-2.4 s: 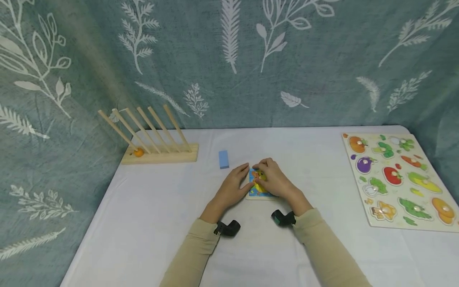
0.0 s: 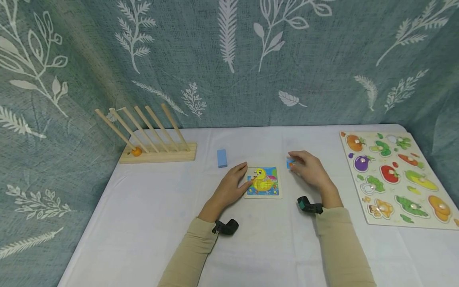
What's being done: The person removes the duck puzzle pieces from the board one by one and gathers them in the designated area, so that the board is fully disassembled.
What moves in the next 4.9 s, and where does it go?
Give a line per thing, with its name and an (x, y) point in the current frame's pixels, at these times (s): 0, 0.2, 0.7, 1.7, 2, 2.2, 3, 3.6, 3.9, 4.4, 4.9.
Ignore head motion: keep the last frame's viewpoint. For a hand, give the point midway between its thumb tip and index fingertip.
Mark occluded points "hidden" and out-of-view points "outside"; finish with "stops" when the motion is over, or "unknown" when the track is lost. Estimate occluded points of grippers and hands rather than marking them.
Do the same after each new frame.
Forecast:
puzzle piece with yellow duck head: (262, 173) (262, 173) (262, 173) (260, 173) (260, 173) (260, 171) (264, 170) (288, 163) (300, 162) (306, 165) (306, 165)
right hand: (279, 159) (272, 160) (253, 166) (248, 173) (248, 172) (249, 169) (254, 167) (279, 160) (290, 160) (296, 163) (296, 162)

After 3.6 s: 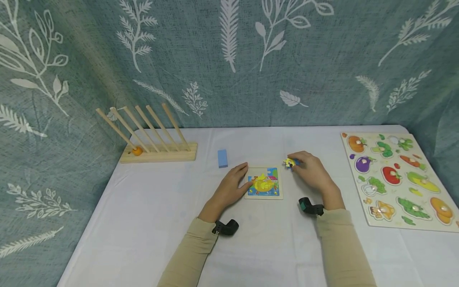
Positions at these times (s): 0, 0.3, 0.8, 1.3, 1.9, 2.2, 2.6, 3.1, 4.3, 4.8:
puzzle piece with yellow duck head: (289, 163) (301, 163) (307, 165) stops
blue corner puzzle piece with green and pink patch: (273, 172) (273, 172) (273, 172) (273, 172) (273, 172) (273, 172) (271, 172) (272, 173) (282, 167) (308, 161)
right hand: (280, 160) (291, 160) (297, 163) (297, 162) (281, 160) (269, 163) (259, 167) (258, 174) (271, 164) (297, 159)

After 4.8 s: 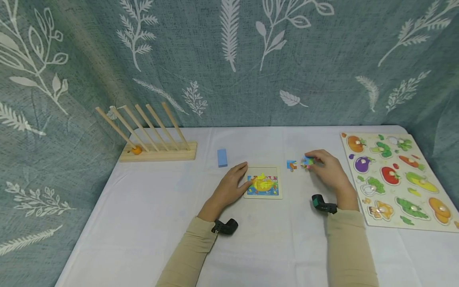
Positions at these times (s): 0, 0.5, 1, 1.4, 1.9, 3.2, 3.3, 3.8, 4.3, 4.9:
blue corner puzzle piece with green and pink patch: (308, 161) (323, 163) (324, 165) (323, 165) hidden (323, 165) stops
blue and yellow duck chest puzzle piece: (252, 181) (252, 181) (252, 181) (252, 181) (252, 181) (253, 182) (253, 182) (253, 181) (253, 180) (265, 175)
right hand: (296, 159) (311, 162) (312, 163) (313, 162) (291, 158) (243, 179) (242, 179) (243, 178) (243, 178) (256, 173)

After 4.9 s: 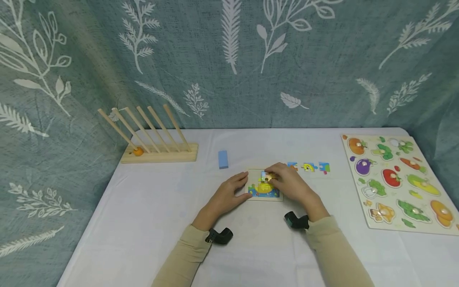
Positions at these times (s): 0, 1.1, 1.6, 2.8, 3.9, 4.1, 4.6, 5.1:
blue and yellow duck chest puzzle piece: (266, 177) (293, 181) stops
yellow duck body puzzle piece: (264, 185) (264, 185) (264, 185) (263, 182) (268, 179) (278, 179) (307, 179) (310, 182)
right hand: (257, 174) (284, 179) (282, 175) (252, 179) (260, 175) (269, 174) (298, 175) (301, 178)

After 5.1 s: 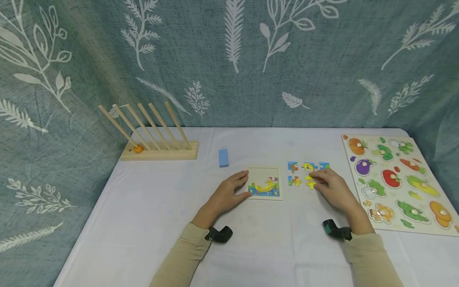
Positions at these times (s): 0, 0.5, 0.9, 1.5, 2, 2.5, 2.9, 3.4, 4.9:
yellow and pink duck tail puzzle piece: (274, 182) (274, 182) (274, 182) (274, 182) (273, 183) (274, 183) (277, 182) (287, 181) (327, 182)
right hand: (301, 178) (302, 177) (292, 176) (265, 178) (261, 181) (261, 181) (265, 178) (277, 178) (315, 177)

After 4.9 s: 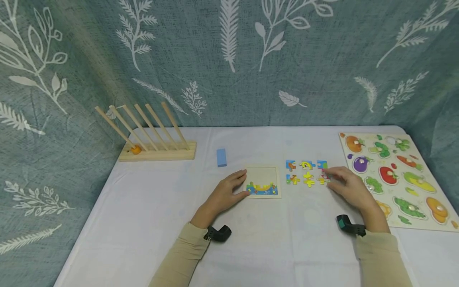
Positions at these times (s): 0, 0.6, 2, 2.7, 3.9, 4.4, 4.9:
blue water corner puzzle piece with green leaf: (252, 190) (252, 190) (251, 188) (269, 186) (292, 193) (292, 194) hidden
right hand: (313, 176) (282, 179) (241, 185) (259, 183) (281, 190) (270, 189) (252, 186)

